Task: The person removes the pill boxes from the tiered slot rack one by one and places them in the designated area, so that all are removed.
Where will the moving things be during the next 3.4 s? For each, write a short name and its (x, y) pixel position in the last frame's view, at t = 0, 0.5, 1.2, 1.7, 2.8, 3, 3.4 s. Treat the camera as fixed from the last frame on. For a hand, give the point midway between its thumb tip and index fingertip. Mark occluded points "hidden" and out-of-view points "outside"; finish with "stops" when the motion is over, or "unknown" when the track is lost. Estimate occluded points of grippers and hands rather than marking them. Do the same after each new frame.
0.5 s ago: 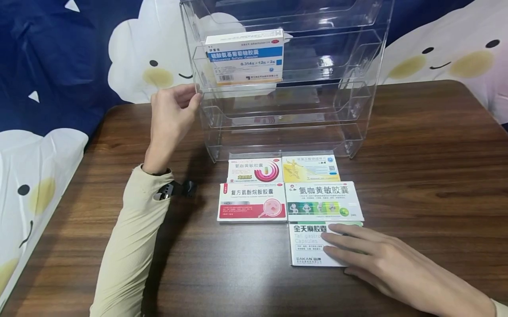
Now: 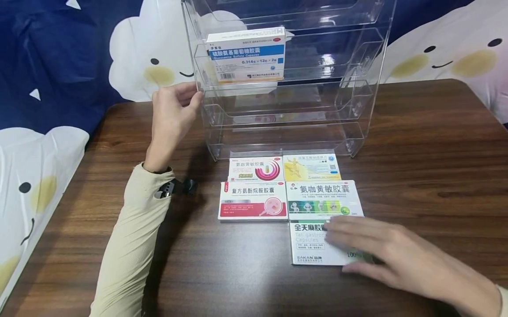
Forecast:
right hand: (339, 250) (341, 164) (324, 107) (320, 83) (293, 52) (289, 51) unknown

